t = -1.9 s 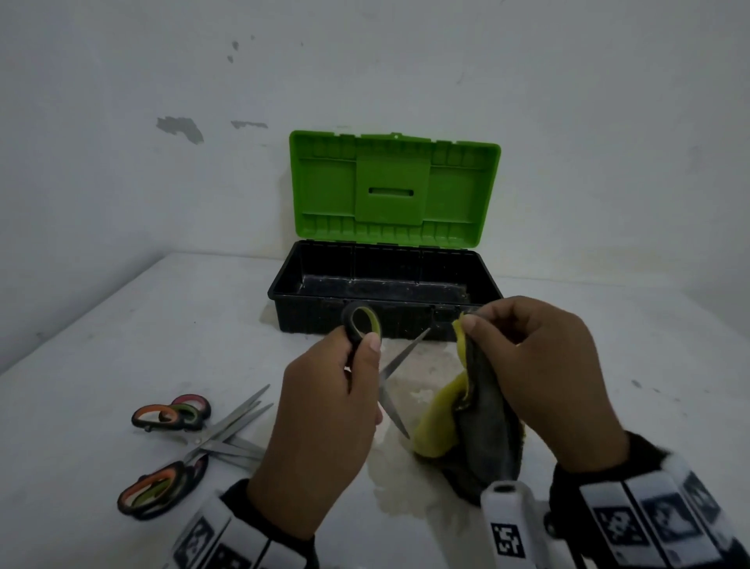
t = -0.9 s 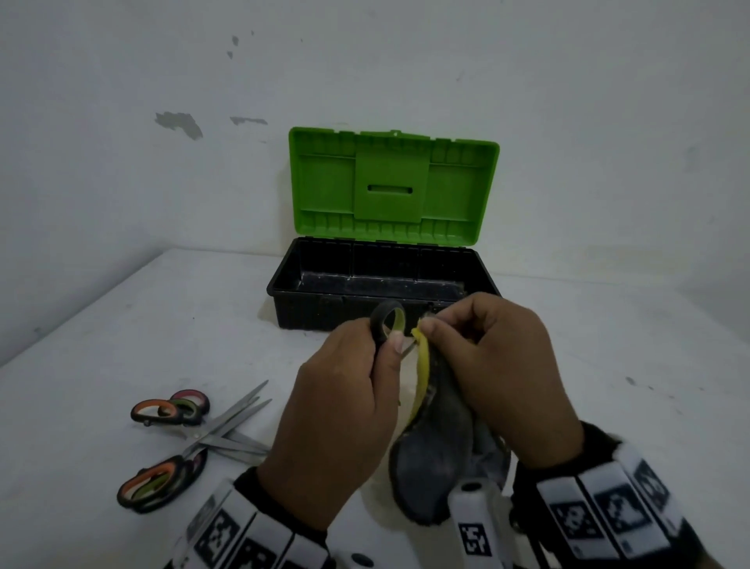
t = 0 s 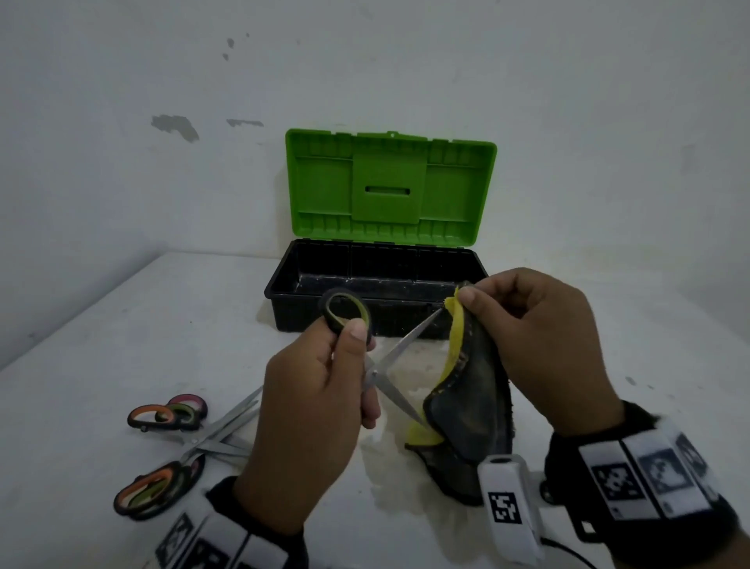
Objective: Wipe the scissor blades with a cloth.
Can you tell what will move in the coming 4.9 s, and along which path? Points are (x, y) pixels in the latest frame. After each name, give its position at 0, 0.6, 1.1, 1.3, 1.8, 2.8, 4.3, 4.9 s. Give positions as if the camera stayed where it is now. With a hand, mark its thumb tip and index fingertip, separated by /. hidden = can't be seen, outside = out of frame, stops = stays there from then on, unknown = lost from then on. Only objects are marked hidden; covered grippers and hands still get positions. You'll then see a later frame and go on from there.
green and black handled scissors: (374, 371) (373, 377) (381, 378) (379, 377) (379, 380) (387, 396) (388, 371) (390, 370)
yellow and grey cloth: (466, 405) (428, 449) (444, 436) (430, 454) (453, 427) (439, 438) (435, 426) (447, 444)
left hand: (356, 317)/(376, 354) (353, 328)/(380, 358) (363, 327)/(389, 364) (361, 326)/(387, 361) (364, 328)/(388, 368) (388, 344)/(386, 381) (360, 315)/(381, 355) (358, 318)/(379, 353)
right hand: (463, 291)/(470, 300) (393, 367)/(398, 363) (431, 332)/(441, 337) (405, 360)/(412, 359) (442, 325)/(449, 332) (441, 372)/(440, 385) (434, 348)/(420, 389) (416, 380)/(427, 390)

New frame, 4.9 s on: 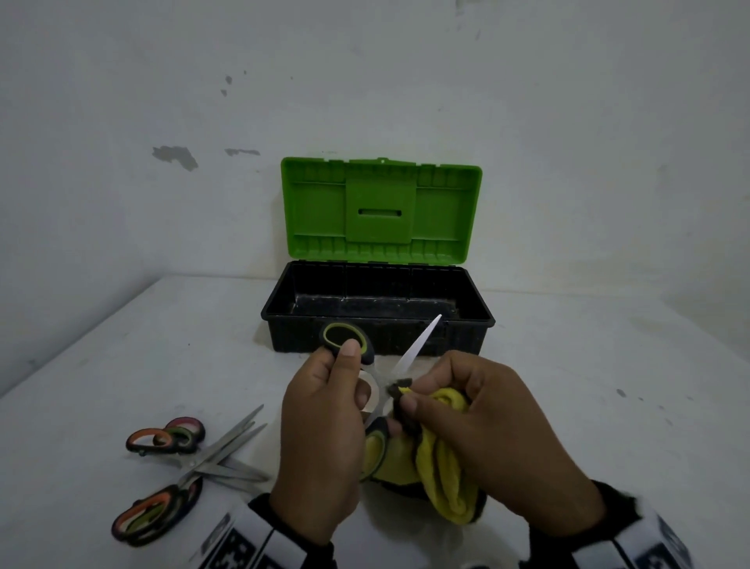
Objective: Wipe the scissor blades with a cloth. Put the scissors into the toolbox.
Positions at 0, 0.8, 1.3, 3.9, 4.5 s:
green and black handled scissors: (381, 388) (360, 349) (385, 337) hidden hidden
yellow and grey cloth: (436, 460) (475, 454) (474, 437) stops
left hand: (349, 339)/(370, 372) (311, 329)/(340, 340) (343, 328)/(359, 329) unknown
right hand: (405, 398)/(416, 407) (475, 396)/(481, 398) (412, 355)/(406, 400) unknown

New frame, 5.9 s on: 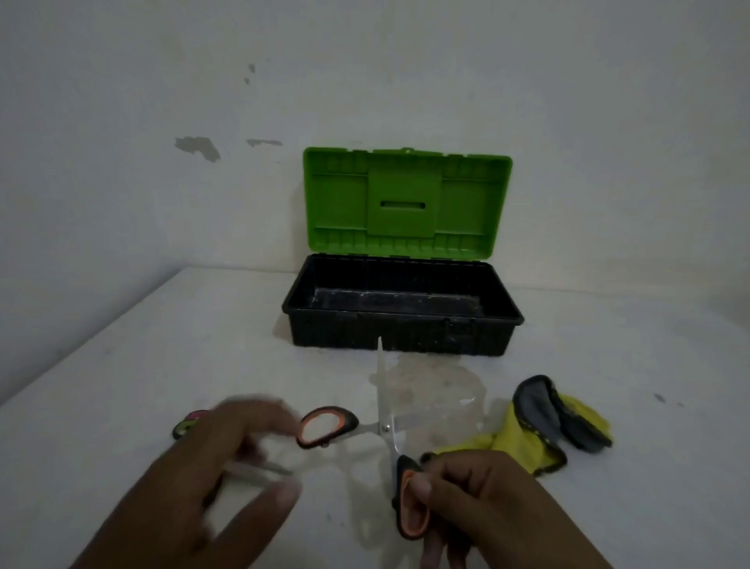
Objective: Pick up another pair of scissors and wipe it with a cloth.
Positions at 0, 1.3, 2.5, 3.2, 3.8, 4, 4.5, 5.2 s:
yellow and grey cloth: (533, 432) (509, 456) (478, 489) (476, 483) (472, 475) (475, 473) (485, 447) (477, 480)
orange and black handled scissors: hidden (417, 396) (429, 373) (425, 379) (422, 380) (420, 384) (427, 385) (429, 383)

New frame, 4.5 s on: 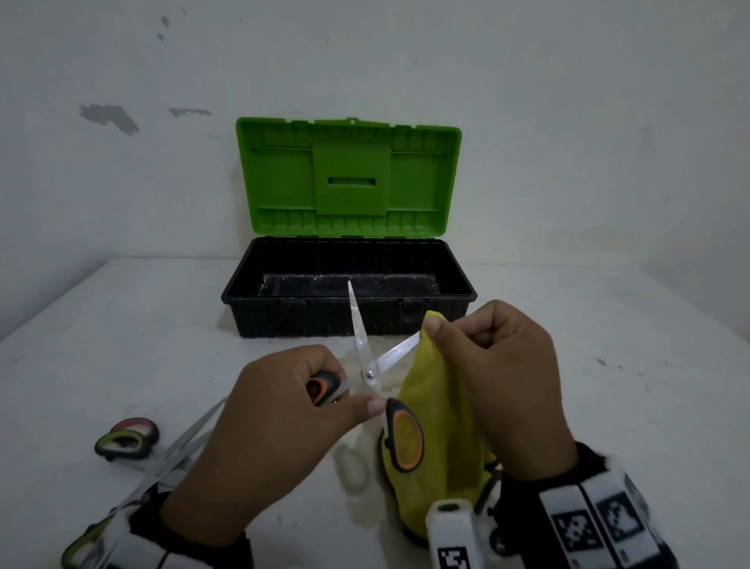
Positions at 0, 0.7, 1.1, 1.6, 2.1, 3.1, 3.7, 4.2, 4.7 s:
yellow and grey cloth: (439, 428) (430, 466) (433, 464) (425, 451) (473, 403) (443, 436) (456, 435) (493, 421) (501, 427)
orange and black handled scissors: (370, 374) (372, 372) (377, 374) (377, 376) (362, 354) (383, 368) (391, 370) (371, 366) (368, 373)
left hand: (390, 401)/(343, 402) (392, 394)/(354, 402) (398, 394)/(364, 408) (394, 404)/(353, 417) (382, 366)/(343, 378) (405, 392)/(361, 392) (410, 397)/(364, 394) (355, 378)/(340, 363) (320, 340)/(341, 356)
right hand: (431, 318)/(452, 339) (390, 374)/(412, 384) (403, 357)/(422, 365) (420, 337)/(440, 351) (448, 306)/(469, 321) (426, 318)/(448, 339) (440, 315)/(463, 338) (509, 313)/(512, 335) (512, 318)/(514, 336)

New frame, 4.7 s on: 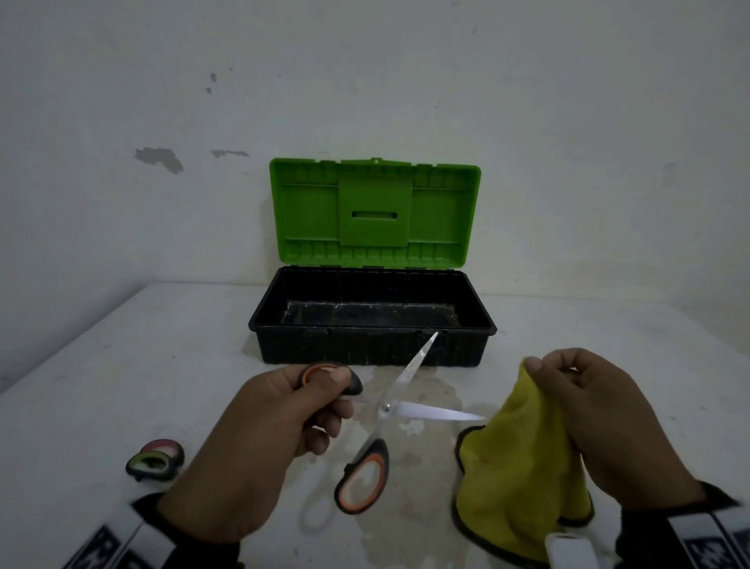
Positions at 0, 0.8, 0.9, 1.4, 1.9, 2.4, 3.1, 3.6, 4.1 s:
yellow and grey cloth: (521, 469) (463, 494) (455, 488) (449, 496) (447, 492) (454, 485) (453, 471) (454, 470) (501, 464)
orange and black handled scissors: (388, 408) (387, 418) (387, 411) (388, 399) (404, 402) (396, 395) (387, 393) (386, 398) (391, 398)
left hand: (342, 374)/(362, 390) (332, 378)/(359, 381) (337, 370)/(360, 373) (357, 355)/(378, 362) (358, 356)/(380, 362) (349, 347)/(375, 353) (337, 347)/(364, 353) (336, 355)/(362, 363) (346, 347)/(372, 365)
right hand: (532, 356)/(535, 374) (413, 434)/(400, 418) (414, 431)/(405, 391) (406, 402)/(399, 391) (419, 385)/(443, 401) (427, 370)/(453, 392) (444, 353)/(466, 380) (453, 355)/(475, 382) (459, 355)/(482, 362)

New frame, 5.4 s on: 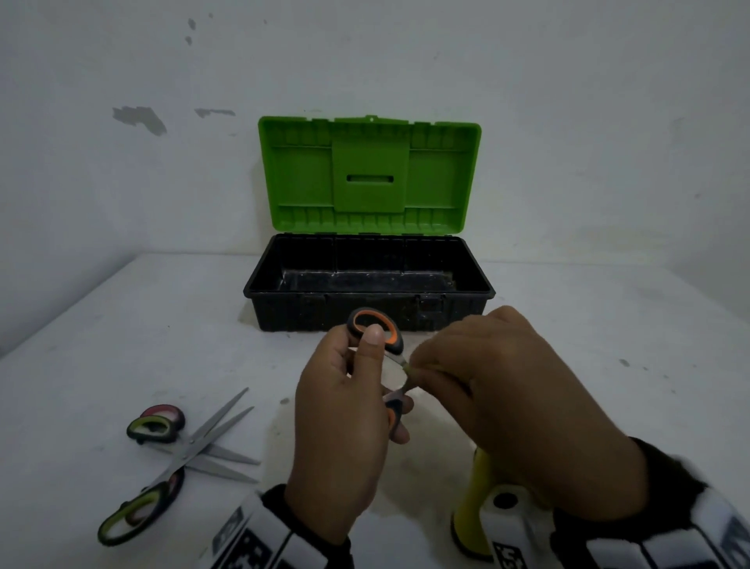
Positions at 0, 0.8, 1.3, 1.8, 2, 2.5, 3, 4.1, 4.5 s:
yellow and grey cloth: (475, 499) (468, 452) (463, 456) (464, 467) (484, 456) (482, 443) (468, 449) (463, 433) (452, 440)
orange and black handled scissors: (407, 373) (406, 366) (403, 371) (390, 366) (411, 372) (405, 365) (403, 369) (409, 353) (412, 353)
left hand: (380, 329)/(399, 336) (372, 322)/(393, 332) (374, 322)/(396, 331) (375, 310)/(390, 326) (384, 315)/(396, 334) (378, 308)/(393, 322) (377, 310)/(392, 324) (386, 312)/(392, 322) (401, 327)/(407, 322)
right hand: (412, 379)/(412, 382) (411, 349)/(419, 358) (401, 352)/(406, 357) (408, 375)/(400, 370) (427, 368)/(423, 375) (426, 347)/(416, 358) (413, 360)/(404, 368) (416, 334)/(427, 348) (418, 333)/(419, 342)

